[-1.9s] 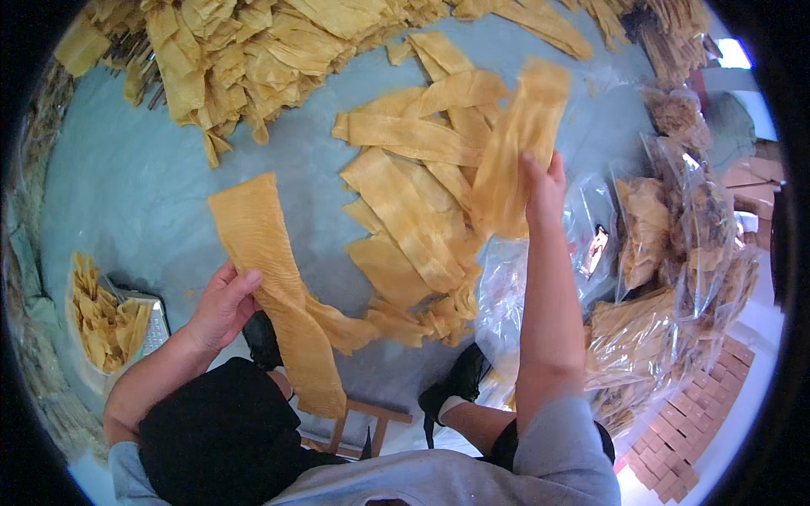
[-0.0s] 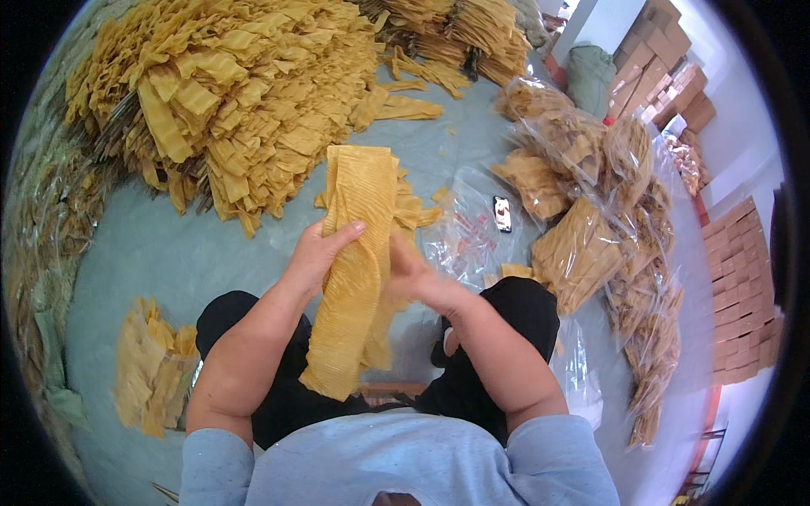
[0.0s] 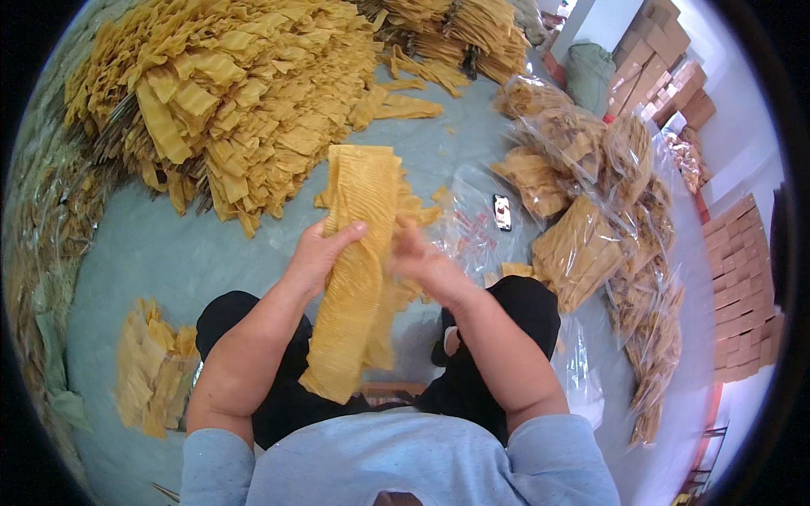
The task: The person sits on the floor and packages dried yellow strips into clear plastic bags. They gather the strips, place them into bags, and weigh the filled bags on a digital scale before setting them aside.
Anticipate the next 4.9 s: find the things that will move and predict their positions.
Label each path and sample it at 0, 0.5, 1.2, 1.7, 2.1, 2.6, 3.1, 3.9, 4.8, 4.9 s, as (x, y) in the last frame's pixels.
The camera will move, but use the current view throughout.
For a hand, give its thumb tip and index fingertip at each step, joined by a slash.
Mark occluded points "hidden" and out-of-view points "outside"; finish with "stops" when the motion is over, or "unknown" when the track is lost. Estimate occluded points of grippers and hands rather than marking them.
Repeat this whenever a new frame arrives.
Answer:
bunch of dried yellow strips: (353, 268) (402, 296) (402, 256) (384, 231) (396, 226) (297, 198) (178, 278) (150, 341) (136, 348) (138, 345)
left hand: (368, 229)/(371, 222) (427, 261)/(413, 223) (400, 192)/(382, 173) (366, 159)/(361, 152) (391, 177)/(376, 166) (221, 205)/(208, 185) (163, 344)/(152, 348) (136, 384)/(135, 377) (151, 346)/(145, 340) (151, 349)/(145, 344)
right hand: (392, 253)/(398, 204) (439, 195)/(440, 191) (394, 246)/(420, 203) (388, 275)/(405, 219) (397, 262)/(410, 217) (330, 234)/(335, 193) (213, 280)/(204, 257) (178, 329)/(172, 323) (144, 333)/(141, 315) (150, 311)/(157, 298)

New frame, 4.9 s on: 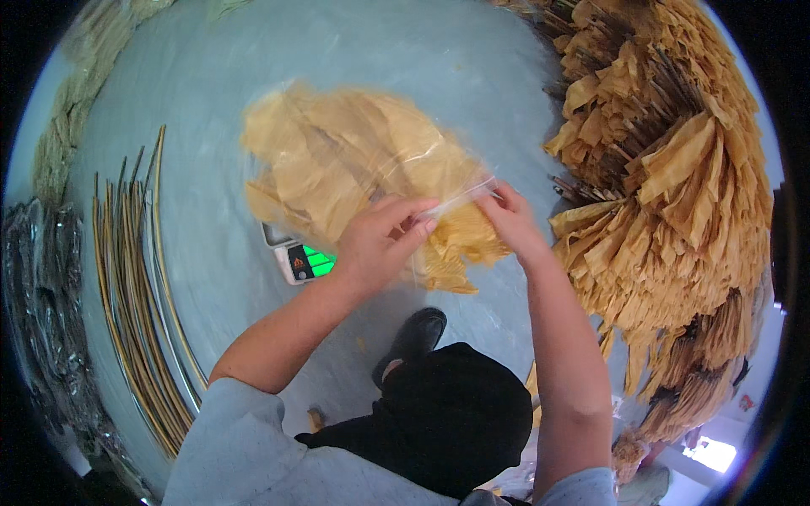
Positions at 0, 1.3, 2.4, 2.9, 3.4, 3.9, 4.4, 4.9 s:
clear plastic bag of yellow strips: (361, 177) (372, 164) stops
bunch of dried yellow strips: hidden (541, 389) (541, 393) (577, 450) (536, 470) (547, 483) (546, 477) (556, 474)
left hand: (428, 231)/(430, 206) (440, 331)/(444, 327) (572, 381)/(588, 367) (635, 435)/(622, 438) (606, 439)/(600, 434) (591, 471)/(622, 448) (593, 478)/(599, 457) (618, 465)/(618, 442)
right hand: (473, 187)/(480, 179) (485, 396)/(492, 391) (547, 422)/(552, 406) (557, 481)/(578, 449) outside/(537, 495) outside (582, 486)/(581, 477) outside/(549, 481)

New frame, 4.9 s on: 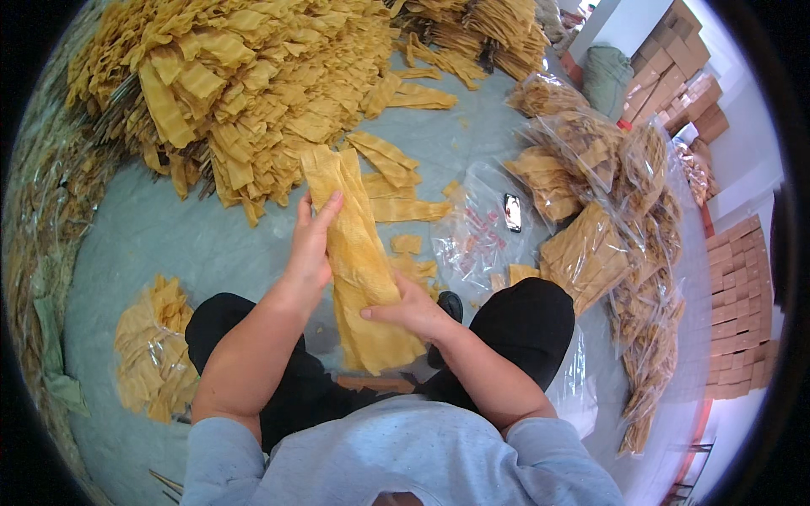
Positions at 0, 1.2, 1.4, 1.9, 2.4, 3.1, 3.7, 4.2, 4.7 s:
bunch of dried yellow strips: (358, 263) (337, 293) (352, 270) (280, 237) (262, 237) (273, 254) (278, 249) (298, 221) (333, 237)
long dried yellow strip: (402, 210) (402, 210) (402, 210) (402, 210) (389, 215) (374, 249) (367, 252) hidden hidden
left hand: (334, 190)/(329, 184) (281, 204)/(287, 205) (343, 241)/(321, 211) (291, 238)/(271, 203) (276, 255)/(257, 230) (286, 259)/(269, 232) (294, 267)/(278, 239) (302, 241)/(286, 201) (332, 250)/(314, 200)
right hand: (364, 312)/(365, 272) (355, 329)/(347, 296) (361, 299)/(354, 272) (350, 238)/(347, 236) (397, 224)/(405, 206) (388, 257)/(386, 249) (370, 249)/(367, 243) (323, 228)/(318, 211) (339, 269)/(350, 232)

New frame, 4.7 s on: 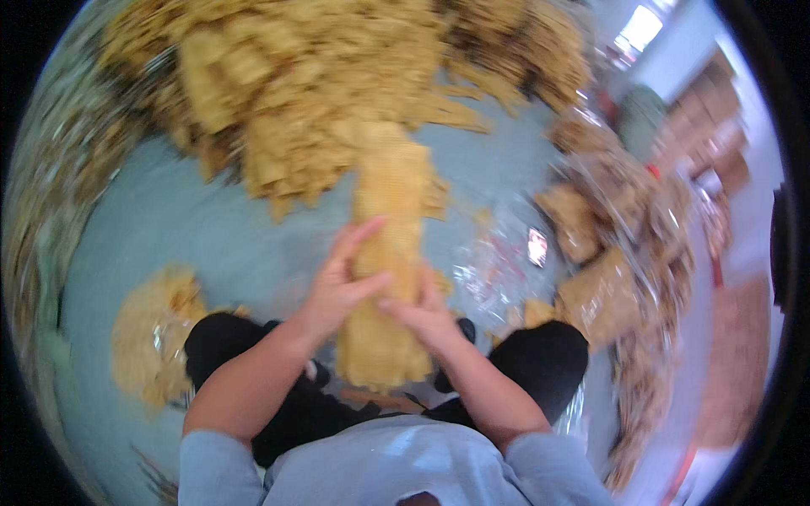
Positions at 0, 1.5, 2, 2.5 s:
bunch of dried yellow strips: (386, 259) (178, 292) stops
left hand: (391, 276)/(380, 220) (150, 315)/(152, 313) (143, 305)/(143, 305) (147, 302)/(145, 303)
right hand: (391, 295)/(405, 257) (219, 276)/(187, 288) (216, 284)/(185, 299) (220, 287)/(189, 299)

